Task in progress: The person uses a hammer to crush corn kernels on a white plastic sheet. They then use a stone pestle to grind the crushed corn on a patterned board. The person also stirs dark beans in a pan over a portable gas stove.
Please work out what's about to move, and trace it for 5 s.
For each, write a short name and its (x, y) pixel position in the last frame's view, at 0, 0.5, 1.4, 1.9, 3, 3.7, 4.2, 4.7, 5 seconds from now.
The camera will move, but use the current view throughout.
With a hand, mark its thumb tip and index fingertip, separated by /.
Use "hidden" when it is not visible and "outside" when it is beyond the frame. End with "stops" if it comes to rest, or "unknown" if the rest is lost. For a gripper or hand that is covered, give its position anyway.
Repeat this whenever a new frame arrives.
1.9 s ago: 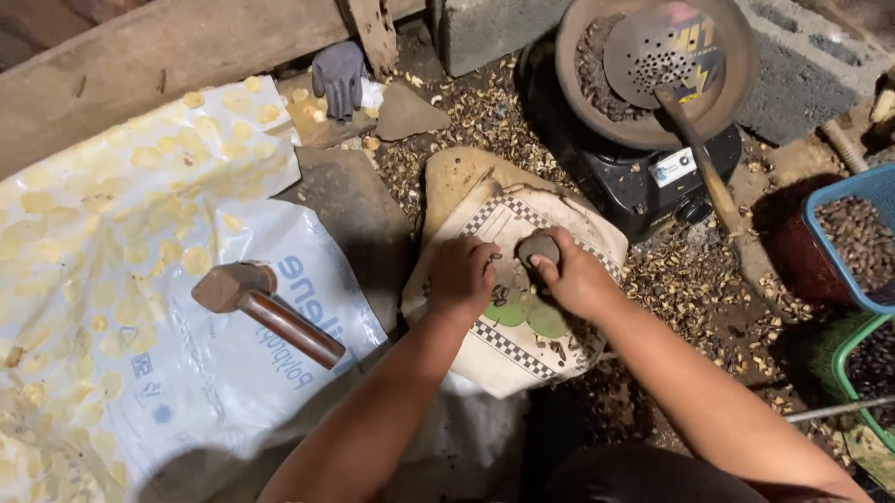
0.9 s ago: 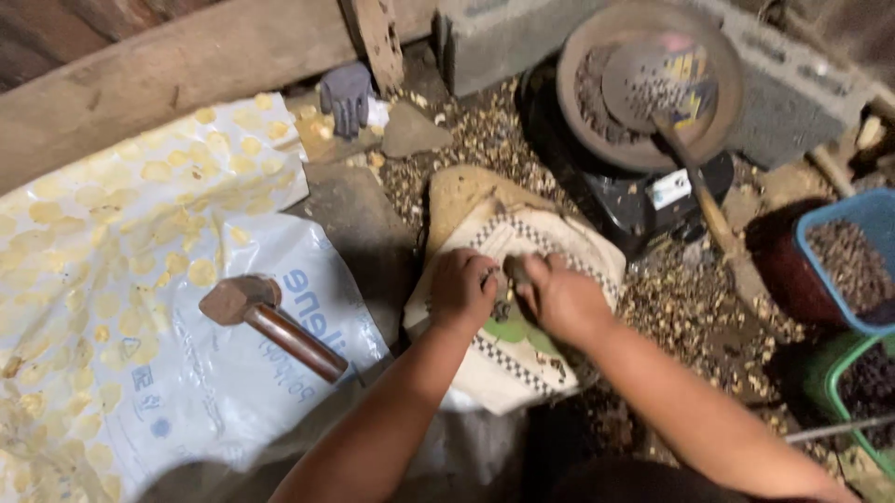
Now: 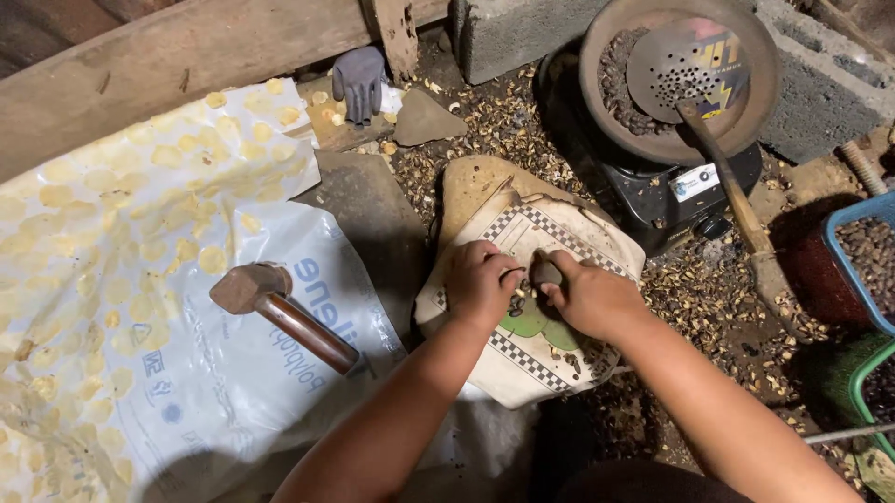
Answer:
round grey stone pestle: (547, 271) (542, 261) (537, 262) (526, 280) (538, 258) (521, 272) (520, 250) (565, 249) (529, 263)
left hand: (515, 276)/(511, 268) (501, 282)/(502, 268) (492, 280)/(501, 265) (490, 271)/(494, 254) (508, 281)/(506, 266) (497, 274)/(497, 262) (486, 278)/(493, 261) (517, 270)/(512, 262) (515, 274)/(504, 248)
right hand: (547, 289)/(550, 259) (542, 274)/(546, 244) (538, 275)/(545, 248) (529, 297)/(533, 262) (541, 277)/(546, 246) (523, 291)/(522, 258) (522, 266)/(525, 236) (567, 266)/(579, 234) (537, 278)/(540, 246)

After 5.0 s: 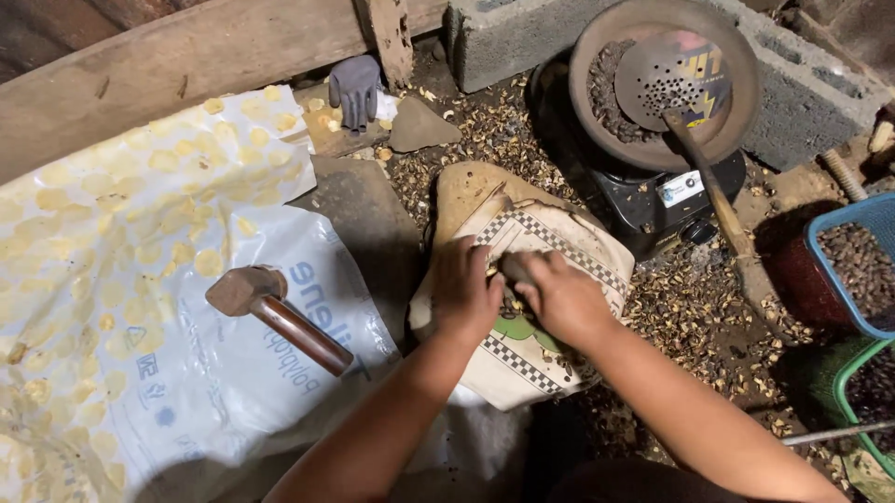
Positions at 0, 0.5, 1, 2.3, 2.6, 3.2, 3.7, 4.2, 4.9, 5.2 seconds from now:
round grey stone pestle: (517, 268) (534, 261) (583, 269) (593, 285) stops
handful of pale yellow kernels: hidden (516, 293) (516, 293) (516, 293) hidden hidden hidden (485, 339) (461, 324) (449, 317)
left hand: (505, 279)/(493, 255) (509, 307)/(488, 266) (479, 296)/(475, 263) (503, 305)/(506, 301) (485, 309)/(493, 303) (471, 302)/(481, 299) (484, 305)/(488, 297) (488, 314)/(502, 322) (467, 302)/(467, 303) (448, 293)/(463, 300)
right hand: (526, 283)/(528, 252) (534, 270)/(539, 247) (573, 290)/(569, 250) (558, 321)/(560, 308) (533, 320)/(531, 313) (545, 310)/(543, 306) (517, 328)/(515, 315) (511, 303)/(505, 293) (495, 280)/(490, 277) (494, 281)/(487, 273)

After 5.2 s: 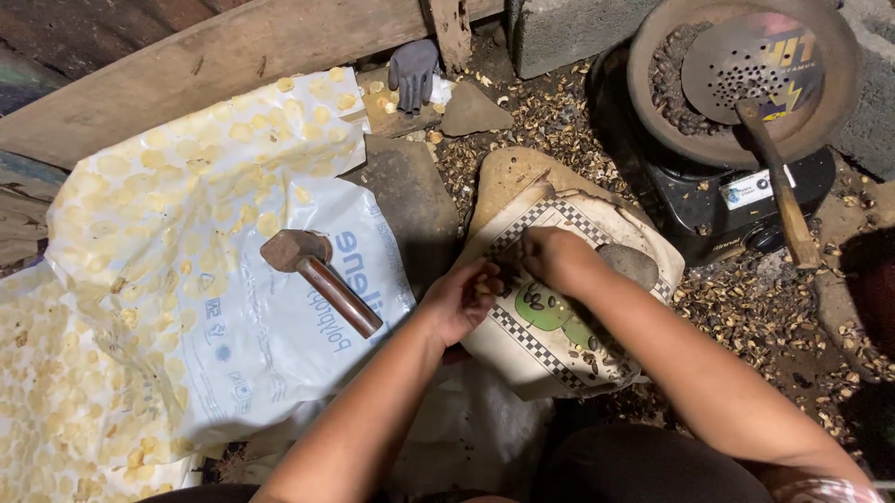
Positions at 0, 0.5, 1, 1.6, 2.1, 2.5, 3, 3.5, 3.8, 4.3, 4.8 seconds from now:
short metal hammer with brown handle: (319, 275) (319, 275) (319, 275) (319, 275) (319, 275) (336, 336) (316, 296) (294, 265) (267, 245) (219, 245) (257, 255)
handful of pale yellow kernels: (482, 288) (470, 295) (470, 298) (501, 314) (467, 265) (261, 303) hidden hidden hidden hidden hidden
left hand: (483, 263)/(497, 272) (474, 267)/(487, 275) (473, 266)/(483, 277) (503, 278)/(514, 290) (467, 237)/(476, 247) (244, 281)/(266, 283) (272, 280)/(267, 277) (284, 271)/(280, 267) (273, 271)/(271, 271) (293, 254)/(288, 246) (270, 285)/(264, 276)
right hand: (532, 258)/(527, 250) (536, 268)/(534, 260) (513, 280)/(515, 271) (545, 263)/(542, 255) (600, 280)/(594, 257) (378, 341)/(404, 317) (371, 298)/(382, 281) (328, 265)/(359, 245) (306, 248)/(340, 234) (270, 241)/(289, 235) (291, 251)/(324, 233)

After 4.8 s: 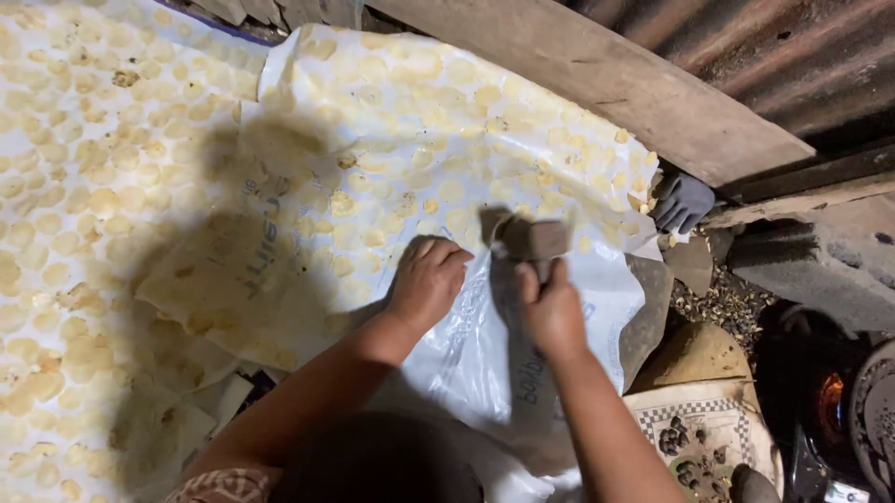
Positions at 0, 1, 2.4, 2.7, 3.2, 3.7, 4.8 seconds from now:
short metal hammer with brown handle: (541, 268) (559, 269) (530, 268) (521, 268) (484, 275) (492, 282) (646, 350)
left hand: (465, 266)/(470, 257) (463, 265)/(460, 266) (433, 255)/(438, 249) (443, 260)/(451, 240) (414, 230)/(423, 209) (417, 280)/(400, 234) (499, 282)/(502, 256)
right hand: (524, 266)/(548, 269) (529, 266)/(557, 273) (505, 277)/(533, 283) (503, 269)/(527, 274) (477, 285)/(503, 286) (483, 296)/(510, 297) (603, 339)/(585, 349)

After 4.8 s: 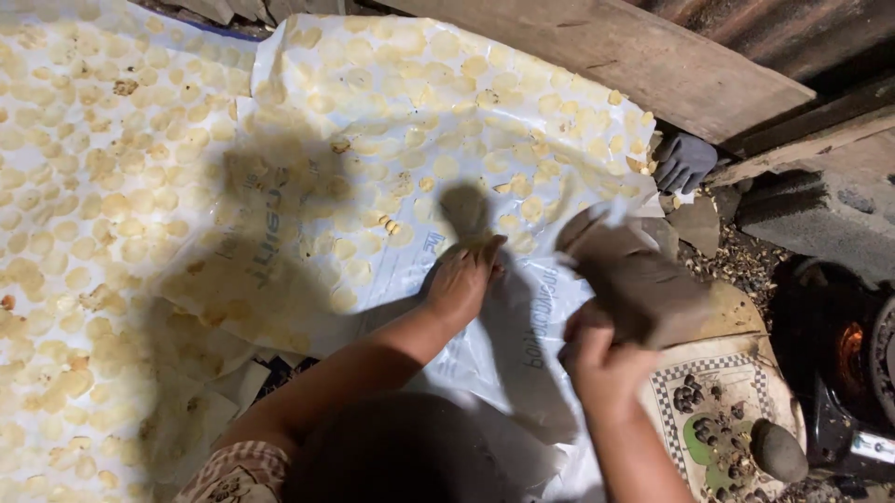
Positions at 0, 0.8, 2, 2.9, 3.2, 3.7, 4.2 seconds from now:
short metal hammer with brown handle: (625, 307) (534, 304) (522, 292) (516, 322) (504, 306) (523, 307) (513, 280)
left hand: (491, 267)/(492, 241) (435, 251)/(438, 248) (430, 267)/(432, 263) (447, 225)/(456, 210) (421, 263)/(429, 255) (444, 272)/(440, 252) (416, 241)/(402, 204)
right hand: (591, 309)/(575, 320) (513, 309)/(539, 312) (498, 305)/(522, 309) (496, 334)/(519, 329) (487, 314)/(514, 314) (508, 303)/(518, 304) (483, 292)/(516, 293)

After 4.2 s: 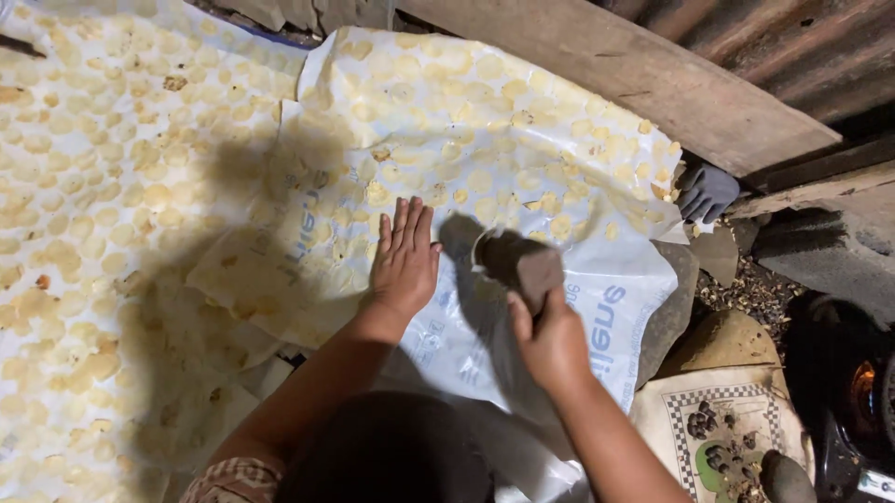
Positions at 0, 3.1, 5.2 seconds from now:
short metal hammer with brown handle: (533, 289) (699, 354) (699, 354)
white plastic sheet with blue lettering: (450, 217) outside outside
batch of dark roasting beans: hidden outside (883, 396)
right hand: (506, 300)/(537, 302) outside outside

